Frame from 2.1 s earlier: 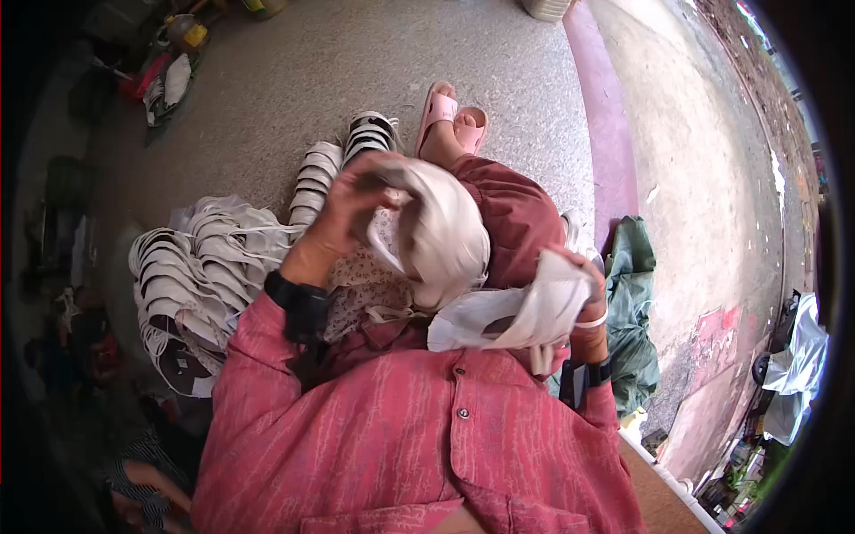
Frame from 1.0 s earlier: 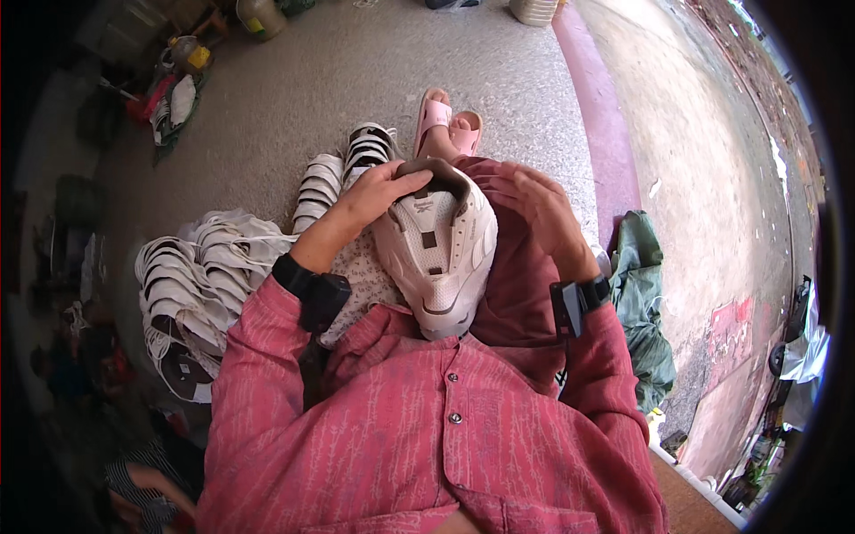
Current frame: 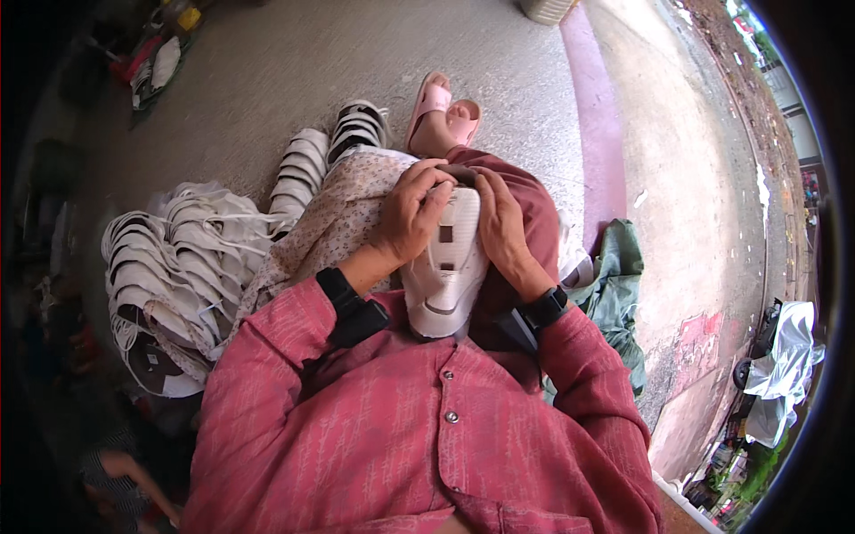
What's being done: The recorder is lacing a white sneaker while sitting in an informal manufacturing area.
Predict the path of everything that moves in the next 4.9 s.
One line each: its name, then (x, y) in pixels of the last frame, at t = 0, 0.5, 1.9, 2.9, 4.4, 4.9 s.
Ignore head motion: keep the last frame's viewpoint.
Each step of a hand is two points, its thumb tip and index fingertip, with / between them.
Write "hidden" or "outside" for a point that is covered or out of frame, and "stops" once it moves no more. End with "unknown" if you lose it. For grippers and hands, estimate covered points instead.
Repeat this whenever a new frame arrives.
white sneaker upper with brown collar: (445, 256) (446, 261) (442, 263) (443, 260) (440, 263) (443, 275)
left hand: (442, 189)/(450, 182) (465, 231)/(450, 187) (460, 216)/(443, 158) (456, 210)/(444, 162) (449, 233)/(438, 160) (412, 239)/(418, 222)
right hand: (480, 182)/(471, 169) outside unknown

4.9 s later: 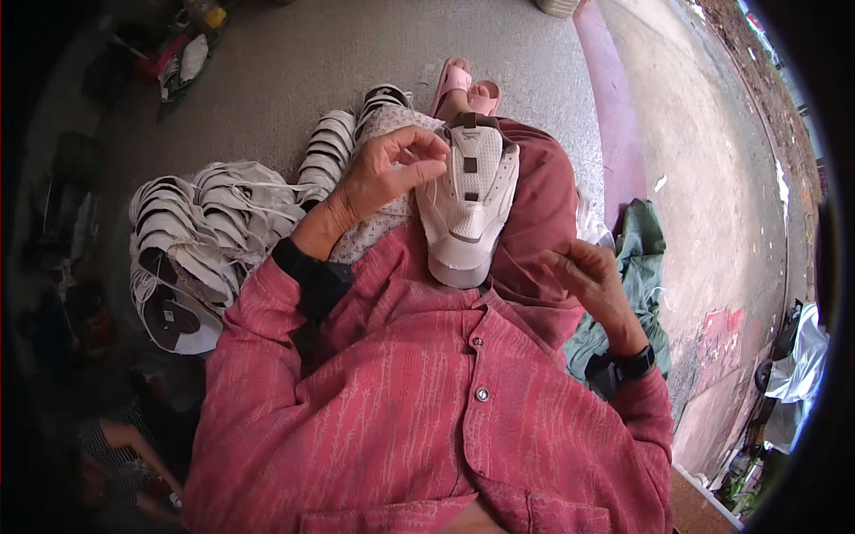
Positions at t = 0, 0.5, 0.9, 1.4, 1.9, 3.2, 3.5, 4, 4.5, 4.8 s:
single white shoelace: hidden hidden hidden hidden hidden (531, 275) (548, 211) (450, 148) (458, 200) (461, 211)
bundle of white shoelaces: hidden hidden (500, 300) (496, 298) (537, 255) (452, 281) stops
left hand: (439, 168)/(445, 156) (408, 306)/(427, 295) (379, 333)/(404, 320) (377, 335)/(398, 324) (382, 316)/(398, 305) (324, 278)/(325, 264) (532, 256)/(563, 184) (151, 160)/(160, 192) (158, 185)/(168, 169) (149, 185)/(157, 172)
right hand: (547, 262)/(540, 266) (527, 331)/(511, 321) (545, 348)/(527, 347) (527, 320)/(527, 301) (613, 237)/(597, 243) (578, 277)/(576, 272) (597, 203)/(593, 210) (691, 212)/(686, 206) (718, 263)/(714, 253) (739, 283)/(738, 275)

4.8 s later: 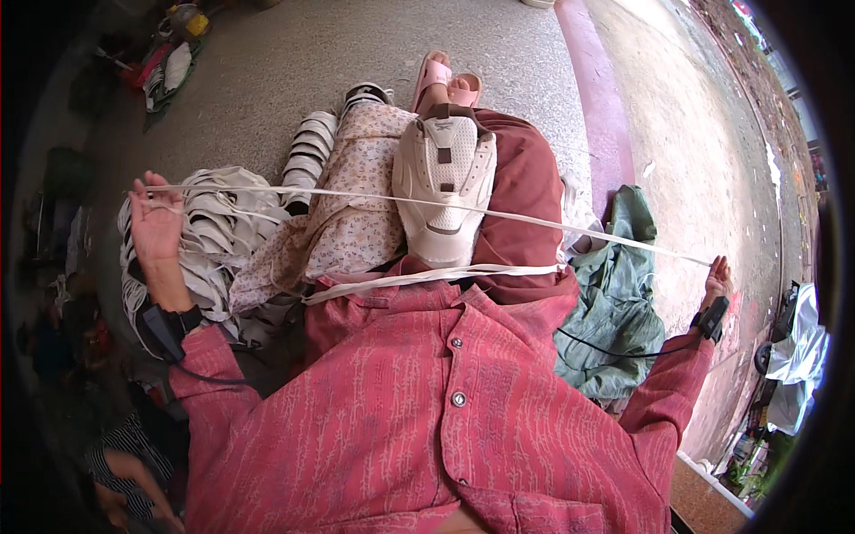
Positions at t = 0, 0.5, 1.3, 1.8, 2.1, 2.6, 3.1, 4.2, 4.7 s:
single white shoelace: (441, 204) (429, 235) (423, 248) (428, 242) (437, 239) (444, 233) stops
left hand: (124, 198)/(132, 184) (294, 129)/(305, 121) (462, 163)/(445, 109) (417, 127)/(429, 107) (293, 108)/(301, 92) (446, 199)/(446, 187) (445, 199)/(444, 191) (444, 201)/(443, 189) (436, 203)/(432, 186)
right hand: (729, 265)/(728, 256) (612, 178)/(606, 170) (476, 86)/(471, 86) (477, 93)/(474, 95) (553, 129)/(555, 115) (481, 204)/(479, 194) (478, 202)/(475, 195) (467, 199)/(464, 191) (470, 202)/(465, 194)

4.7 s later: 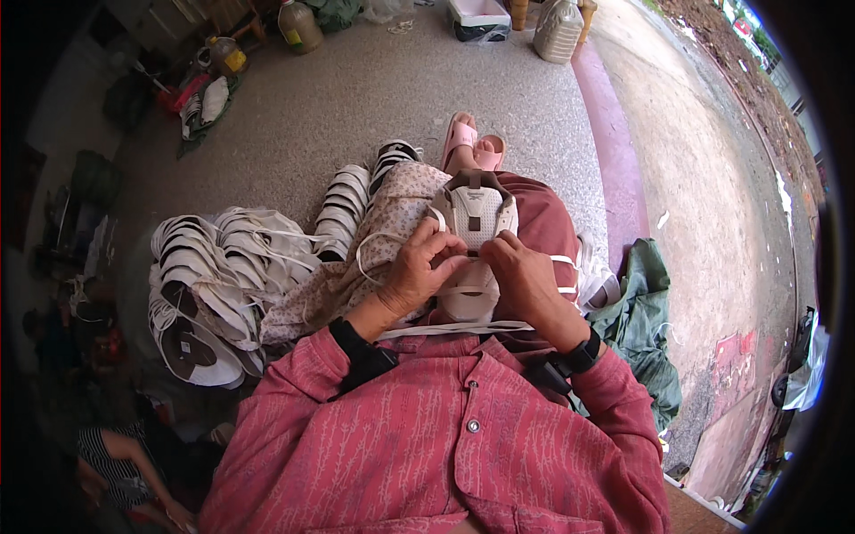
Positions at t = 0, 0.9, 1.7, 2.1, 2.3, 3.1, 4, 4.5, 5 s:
single white shoelace: (469, 291) (451, 257) (479, 251) (475, 253) (475, 253) (475, 254) (475, 254) (476, 253) (460, 257)
left hand: (463, 262)/(460, 247) (276, 224)/(288, 219) (139, 290)/(133, 279) (208, 236)/(208, 208) (386, 218)/(383, 193) (436, 262)/(432, 268) (452, 251)/(442, 256) (451, 251)/(439, 241) (452, 258)/(456, 229)
right hand: (493, 262)/(488, 255) (620, 289)/(601, 281) (692, 314)/(692, 302) (668, 268)/(666, 262) (570, 235)/(565, 230) (510, 263)/(510, 263) (500, 257)/(503, 262) (500, 252)/(508, 253) (475, 249)/(466, 241)

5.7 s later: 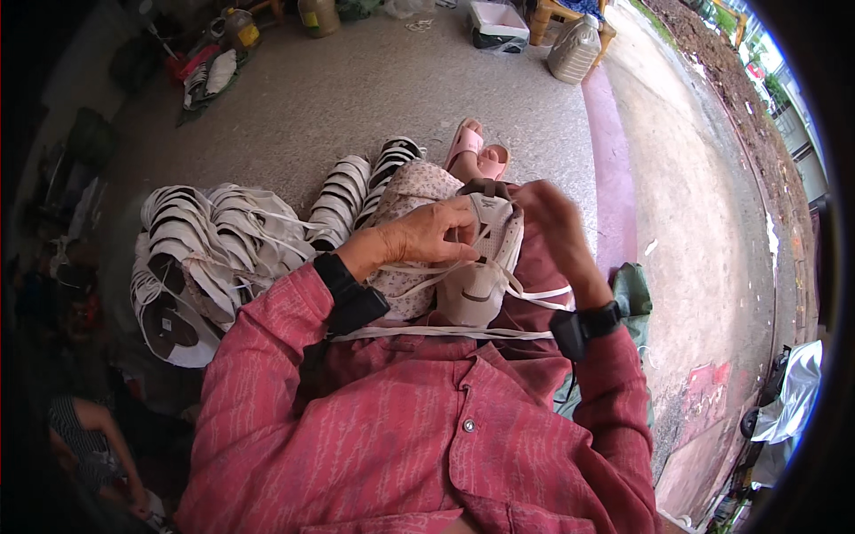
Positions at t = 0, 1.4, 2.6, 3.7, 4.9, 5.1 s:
single white shoelace: (478, 263) (478, 259) (483, 256) (551, 218) (483, 256) (483, 255)
left hand: (472, 262)/(461, 243) (491, 222)/(494, 217) (477, 227)/(483, 232) (470, 333)/(500, 306) (464, 263)/(463, 251) (468, 261)/(465, 251)
right hand: (516, 214)/(510, 211) (502, 269)/(514, 256) (482, 225)/(477, 218) unknown

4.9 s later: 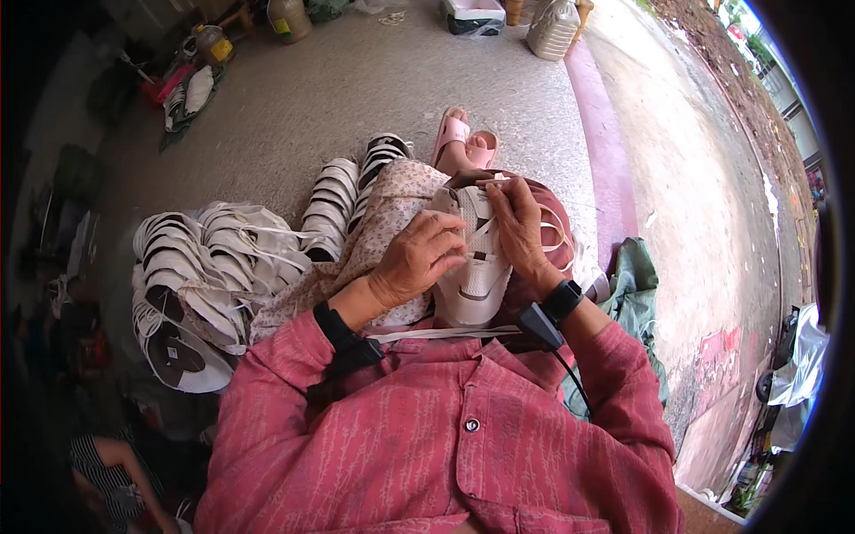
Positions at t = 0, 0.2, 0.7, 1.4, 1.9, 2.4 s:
left hand: (460, 261)/(458, 249) (464, 259)/(460, 249) (453, 258)/(455, 247) (455, 260)/(460, 249) (457, 256)/(458, 249) (446, 251)/(441, 247)
right hand: (491, 189)/(490, 193) (488, 190)/(487, 192) (485, 187)/(485, 189) (466, 184)/(468, 181) (464, 185)/(469, 182) (467, 186)/(475, 183)

